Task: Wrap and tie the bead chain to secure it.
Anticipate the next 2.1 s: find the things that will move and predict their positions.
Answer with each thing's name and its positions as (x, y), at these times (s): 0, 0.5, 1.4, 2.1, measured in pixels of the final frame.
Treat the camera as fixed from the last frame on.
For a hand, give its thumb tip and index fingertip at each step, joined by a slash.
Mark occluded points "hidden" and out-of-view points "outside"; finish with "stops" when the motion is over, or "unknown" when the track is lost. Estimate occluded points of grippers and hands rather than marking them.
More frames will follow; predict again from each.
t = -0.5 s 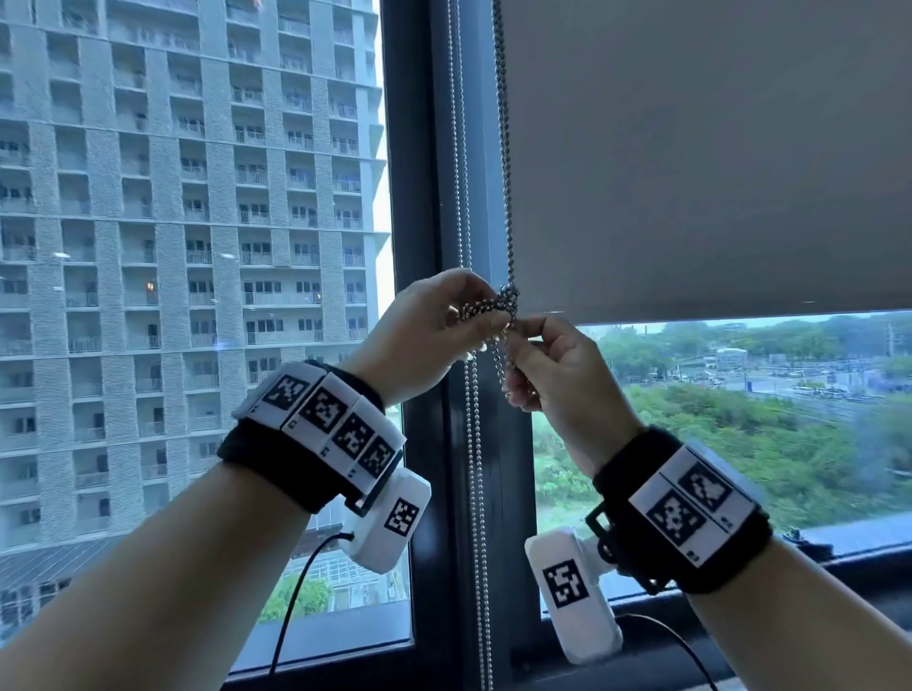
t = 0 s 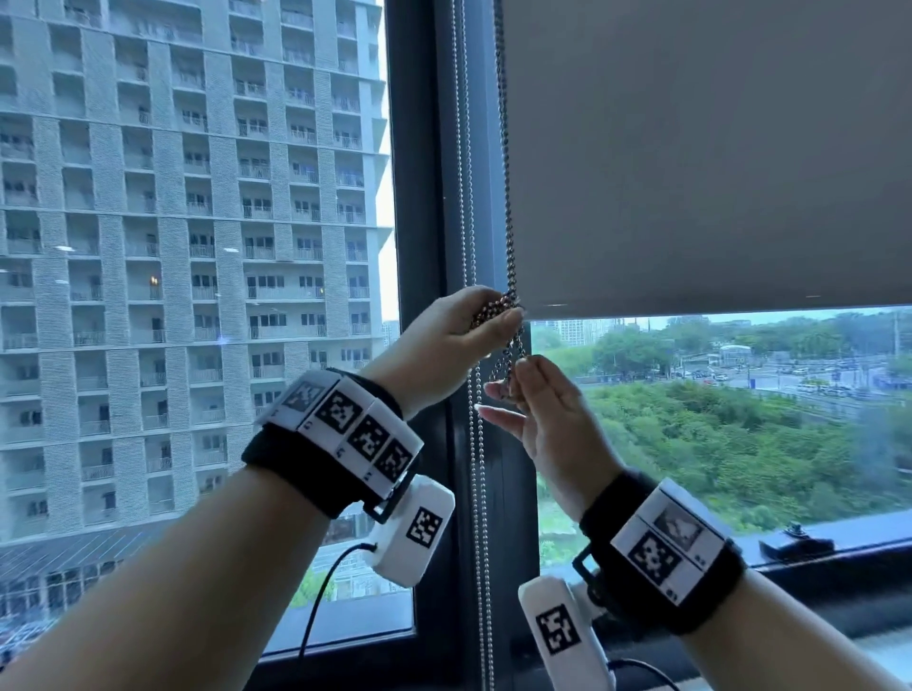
metal bead chain: (509, 311) (513, 292) (501, 316) (503, 301)
left hand: (530, 313)/(521, 319) (554, 276)/(537, 261) (526, 279)/(516, 317) (535, 285)/(506, 281)
right hand: (516, 362)/(503, 380) (513, 339)/(516, 365) (499, 372)/(489, 394) (501, 360)/(511, 334)

